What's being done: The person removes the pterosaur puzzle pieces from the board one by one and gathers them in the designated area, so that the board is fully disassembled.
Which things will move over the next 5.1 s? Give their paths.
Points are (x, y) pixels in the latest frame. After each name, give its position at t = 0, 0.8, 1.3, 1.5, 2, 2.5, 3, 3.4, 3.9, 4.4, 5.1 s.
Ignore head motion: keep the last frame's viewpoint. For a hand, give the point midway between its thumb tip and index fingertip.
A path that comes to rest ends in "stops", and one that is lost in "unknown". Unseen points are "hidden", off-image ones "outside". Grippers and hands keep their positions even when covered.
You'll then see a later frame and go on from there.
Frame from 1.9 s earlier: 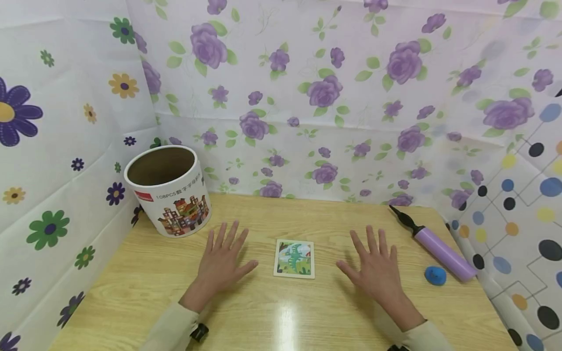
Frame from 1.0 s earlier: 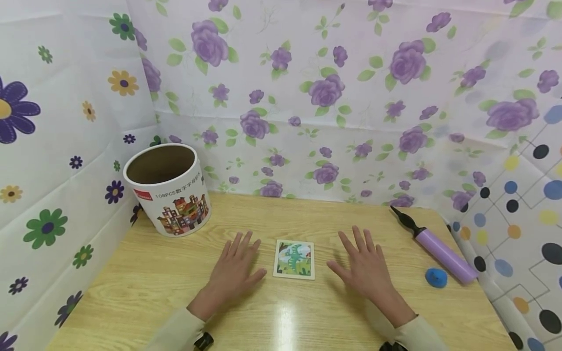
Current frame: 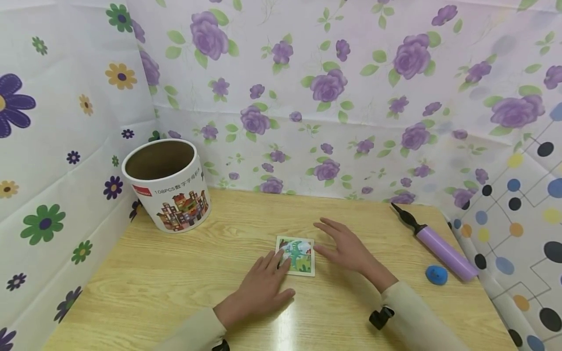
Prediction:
puzzle piece with dark foliage: (284, 244) (284, 244) (284, 244) (284, 244) (284, 243) (285, 243) (285, 243) (285, 242) (301, 235) (323, 237) (327, 242)
left hand: (289, 271) (305, 271) stops
right hand: (310, 233) (295, 230) (287, 232) (285, 234) (279, 240) (279, 241) (279, 240) (280, 237) (298, 228) (319, 228) (322, 234)

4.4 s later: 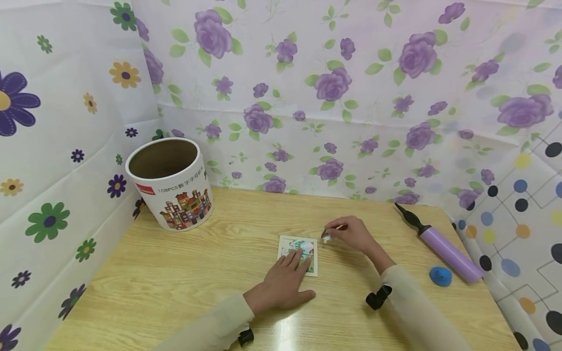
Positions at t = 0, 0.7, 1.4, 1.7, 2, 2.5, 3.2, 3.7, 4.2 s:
right hand: (322, 228) (325, 234) (324, 233) (320, 232) (313, 233) (297, 237) (289, 241) (288, 243) (292, 236)

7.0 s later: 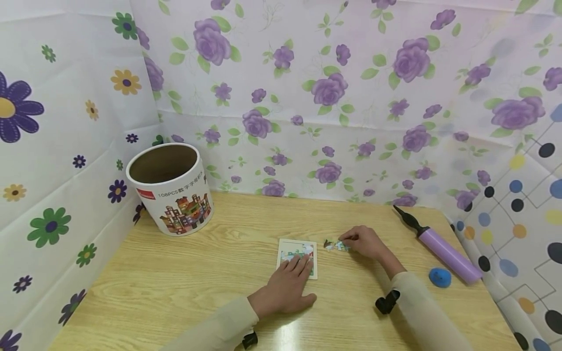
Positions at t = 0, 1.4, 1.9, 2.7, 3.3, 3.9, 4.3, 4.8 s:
pale blue sky corner puzzle piece: (308, 249) (308, 249) (308, 248) (309, 248) (310, 247) (312, 245) (326, 244) (348, 244)
right hand: (337, 239) (303, 241) (302, 243) (302, 245) (303, 244) (307, 240) (322, 237) (344, 238)

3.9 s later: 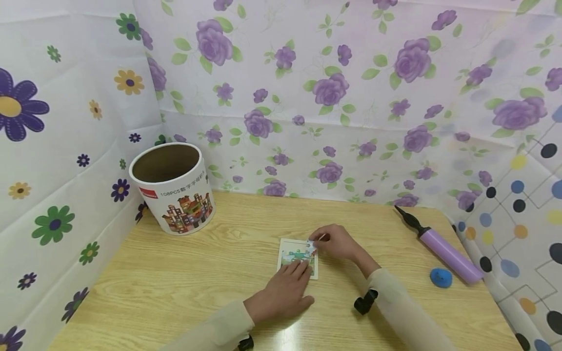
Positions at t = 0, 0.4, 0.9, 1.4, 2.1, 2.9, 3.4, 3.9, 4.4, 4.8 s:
pale blue sky corner puzzle piece: (313, 245) (327, 243) (349, 244) (360, 247) (359, 247) hidden hidden (359, 248) stops
right hand: (308, 240) (323, 237) (345, 237) (355, 238) (353, 240) (332, 237) (310, 239) (292, 243) (285, 248) (285, 251)

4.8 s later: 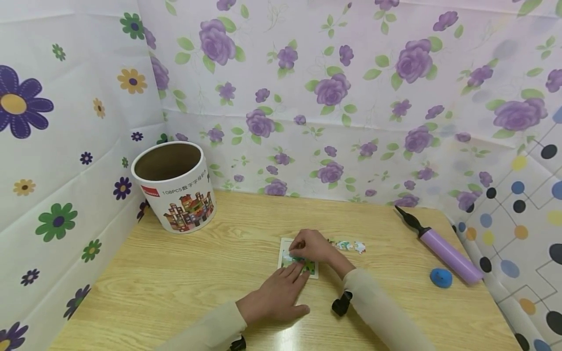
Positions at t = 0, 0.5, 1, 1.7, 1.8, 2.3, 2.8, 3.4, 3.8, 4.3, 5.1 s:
white cloud edge puzzle piece: (289, 256) (288, 256) (289, 255) (307, 247) (312, 247) (328, 252) (330, 257) stops
right hand: (286, 250) (286, 250) (286, 248) (304, 241) (309, 241) (324, 245) (326, 251) (327, 251) (321, 249) (307, 247) (294, 247)

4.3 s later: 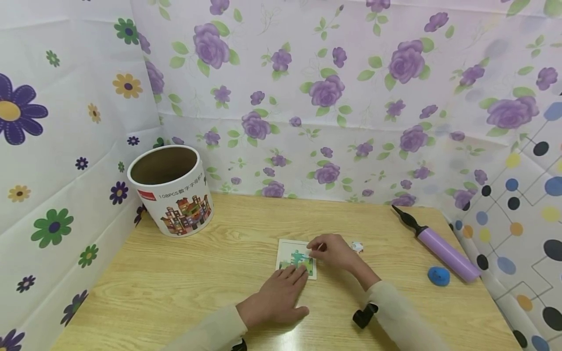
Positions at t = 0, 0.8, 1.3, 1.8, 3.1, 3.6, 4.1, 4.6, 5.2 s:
puzzle piece with teal pterosaur body: (297, 257) (297, 257) (297, 259) (297, 259) (297, 258) (304, 255) (327, 255) (340, 257) (343, 259)
right hand: (305, 248) (292, 248) (292, 250) (292, 251) (291, 249) (300, 242) (323, 242) (336, 245) (338, 249)

